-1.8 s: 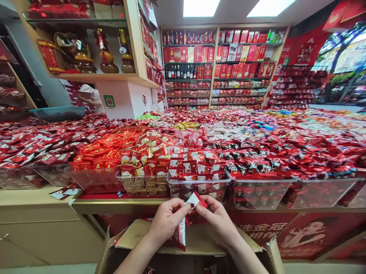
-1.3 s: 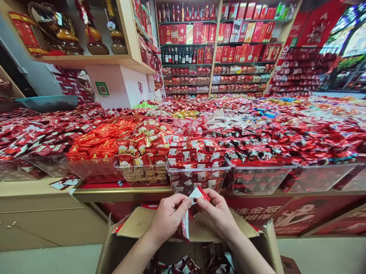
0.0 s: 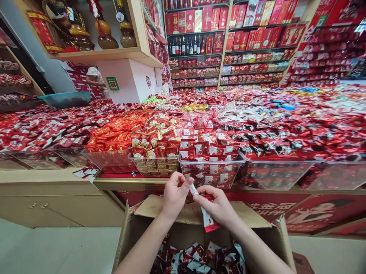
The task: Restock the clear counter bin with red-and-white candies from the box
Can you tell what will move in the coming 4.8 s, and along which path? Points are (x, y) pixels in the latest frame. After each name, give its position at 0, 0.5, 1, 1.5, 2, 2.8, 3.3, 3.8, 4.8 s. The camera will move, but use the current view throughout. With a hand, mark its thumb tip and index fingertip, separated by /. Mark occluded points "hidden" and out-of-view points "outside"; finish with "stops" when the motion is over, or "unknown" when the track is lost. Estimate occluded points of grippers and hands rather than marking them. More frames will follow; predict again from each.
red-and-white candy packet: (209, 218) (217, 215) (219, 206) (215, 202) (210, 199) (235, 188) (245, 193) (220, 225) (222, 219)
red-and-white candy packet: (193, 190) (197, 185) (201, 192) (201, 193) (193, 192) stops
left hand: (192, 179)/(186, 184) (201, 192)/(197, 180) (205, 198)/(201, 188) (208, 200)/(204, 190) (206, 201)/(197, 186) (202, 195)/(196, 188) stops
right hand: (194, 196)/(193, 197) (204, 192)/(202, 195) (216, 181)/(212, 190) (219, 181)/(216, 188) (219, 184)/(214, 188) (226, 179)/(225, 181) (230, 187)/(231, 190) (203, 210)/(217, 248) (202, 213)/(218, 234)

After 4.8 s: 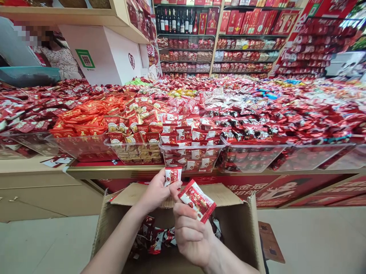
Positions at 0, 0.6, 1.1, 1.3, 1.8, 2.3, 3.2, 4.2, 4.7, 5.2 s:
red-and-white candy packet: (197, 201) (186, 184) (186, 186) (187, 185) (191, 188) (187, 193) (186, 197) (207, 103) hidden hidden
red-and-white candy packet: (173, 177) (172, 180) (170, 181) (171, 180) (168, 179) (141, 175) (142, 182) (163, 181) (166, 179) (168, 178)
left hand: (182, 182)/(178, 175) (176, 181)/(177, 175) (183, 190)/(178, 176) (182, 186)/(179, 176) (164, 173)/(172, 169) (144, 165)/(148, 172) (138, 163)/(154, 180) (170, 174)/(167, 172) unknown
right hand: (179, 197)/(192, 214) (191, 171)/(192, 176) (193, 168)/(190, 177) (193, 170)/(189, 179) (194, 172)/(192, 179) (187, 177)/(186, 184) (185, 180)/(185, 186) (212, 94)/(210, 98) (178, 105)/(181, 108) (183, 105)/(186, 109)

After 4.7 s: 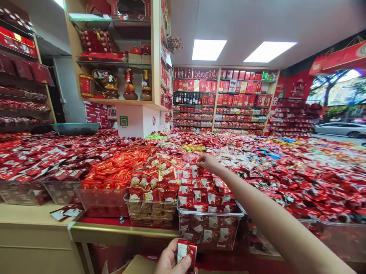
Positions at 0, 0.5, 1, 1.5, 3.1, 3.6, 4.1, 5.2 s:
red-and-white candy packet: (187, 254) (190, 252) (193, 250) (208, 176) (213, 165) hidden hidden hidden
right hand: (196, 162)/(198, 164) (201, 163)/(203, 167) (198, 244)/(197, 243) (213, 175)/(211, 175) (208, 165)/(210, 167) (213, 174)/(212, 172) (221, 186)/(217, 178) unknown

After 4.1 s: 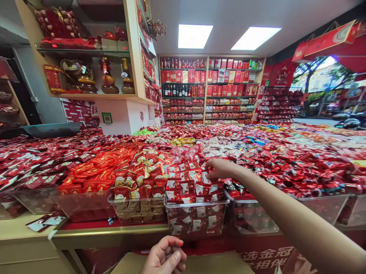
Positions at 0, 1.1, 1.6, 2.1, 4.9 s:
red-and-white candy packet: hidden hidden hidden (196, 242) (206, 158)
red-and-white candy packet: hidden hidden hidden (174, 248) (182, 265)

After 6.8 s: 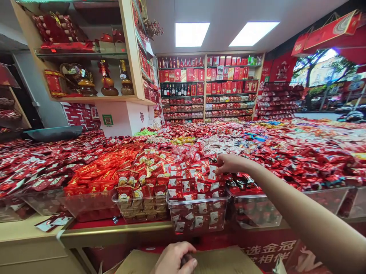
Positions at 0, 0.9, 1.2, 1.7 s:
right hand: (216, 173)/(218, 168) (199, 166)/(196, 160) (197, 164)/(199, 160) (202, 167)/(199, 160)

